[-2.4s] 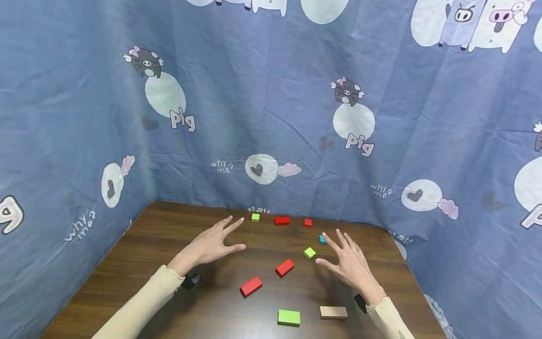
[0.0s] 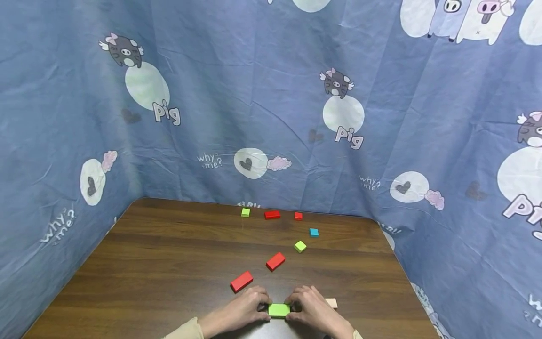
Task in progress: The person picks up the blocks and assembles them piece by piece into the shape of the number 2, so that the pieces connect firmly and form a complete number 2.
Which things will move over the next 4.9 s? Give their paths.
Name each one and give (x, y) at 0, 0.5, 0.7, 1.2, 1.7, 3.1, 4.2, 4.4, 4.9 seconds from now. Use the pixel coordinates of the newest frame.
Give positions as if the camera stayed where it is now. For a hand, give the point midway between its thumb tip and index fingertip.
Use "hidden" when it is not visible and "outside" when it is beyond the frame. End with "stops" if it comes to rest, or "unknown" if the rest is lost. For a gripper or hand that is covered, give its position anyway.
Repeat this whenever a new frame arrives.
green rectangular block: (279, 311) (276, 311) (275, 311) (270, 310) (262, 310) stops
left hand: (264, 311) (262, 310) (261, 310) (256, 309) (249, 308) stops
right hand: (277, 309) (276, 311) (275, 310) (270, 310) (263, 309) (270, 295) (313, 279) (321, 281) (327, 288)

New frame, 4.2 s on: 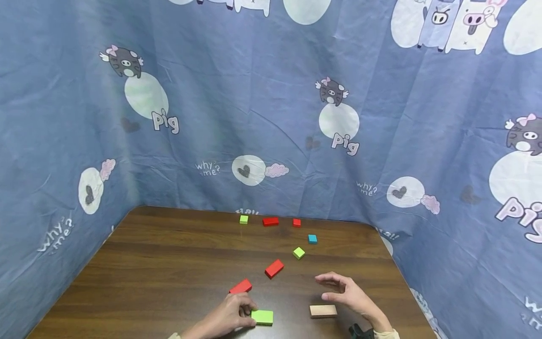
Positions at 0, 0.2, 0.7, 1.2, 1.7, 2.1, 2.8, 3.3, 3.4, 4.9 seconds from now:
plain wooden rectangular block: (324, 311) (324, 311) (324, 311) (323, 310) (323, 310) (322, 310) (313, 311) (299, 313) (296, 313) (287, 317)
right hand: (312, 285) (320, 286) (326, 294) (321, 301) (320, 307) (318, 307) (309, 309) (296, 311) (294, 312) (283, 316)

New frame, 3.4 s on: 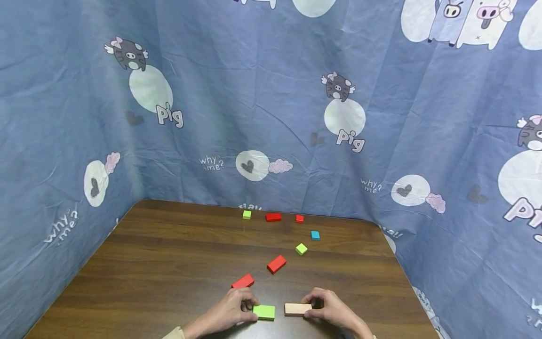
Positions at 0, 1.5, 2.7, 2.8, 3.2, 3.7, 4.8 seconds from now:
plain wooden rectangular block: (298, 309) (289, 312) (282, 311) stops
left hand: (251, 310) (251, 311) (251, 311) (251, 311) (251, 310) (250, 298) (235, 278)
right hand: (295, 307) (284, 311) (265, 310) stops

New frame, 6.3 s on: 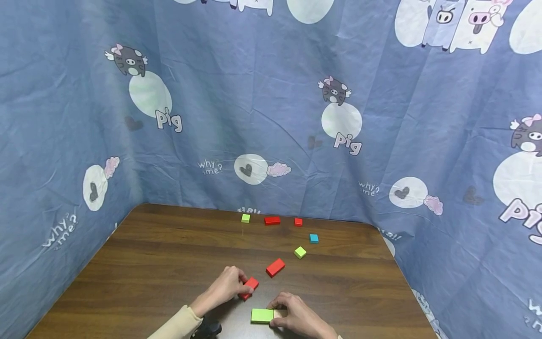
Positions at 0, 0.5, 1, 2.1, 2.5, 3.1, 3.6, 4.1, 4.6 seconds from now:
left hand: (243, 286) (248, 288) (250, 293) stops
right hand: (260, 315) (260, 314) (261, 314) (262, 308) (275, 280) (284, 262) (281, 259) (276, 258) (274, 260)

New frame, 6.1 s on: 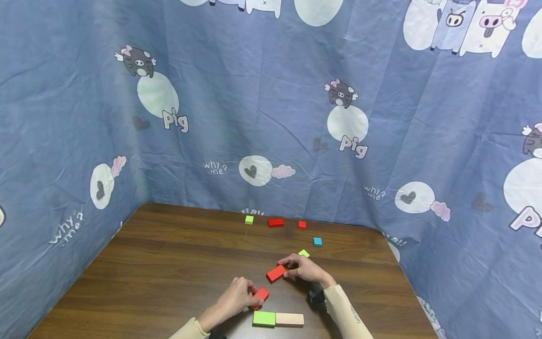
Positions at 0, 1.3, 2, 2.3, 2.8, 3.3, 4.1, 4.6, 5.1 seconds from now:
right hand: (273, 268) (271, 272) (269, 275) (268, 275) (268, 274) (270, 270) (287, 259) (297, 251) (302, 251)

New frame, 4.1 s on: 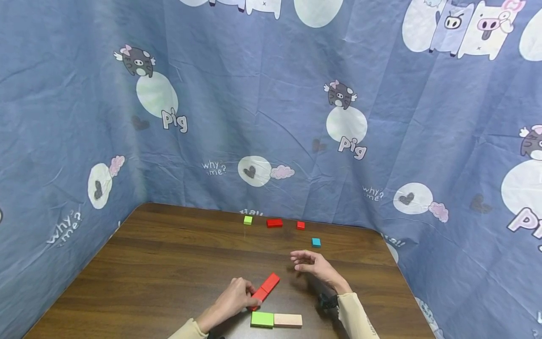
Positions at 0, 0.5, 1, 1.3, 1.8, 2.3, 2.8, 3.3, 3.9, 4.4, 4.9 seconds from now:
small lime green cube: (302, 255) (302, 255) (302, 255) (302, 255) (302, 255) (302, 256) (299, 257) (297, 260) (297, 262) (293, 265) (287, 267)
right hand: (286, 260) (296, 252) (301, 251) (299, 252) (296, 253) (295, 254) (292, 255) (290, 259) (290, 260) (287, 263) (282, 266)

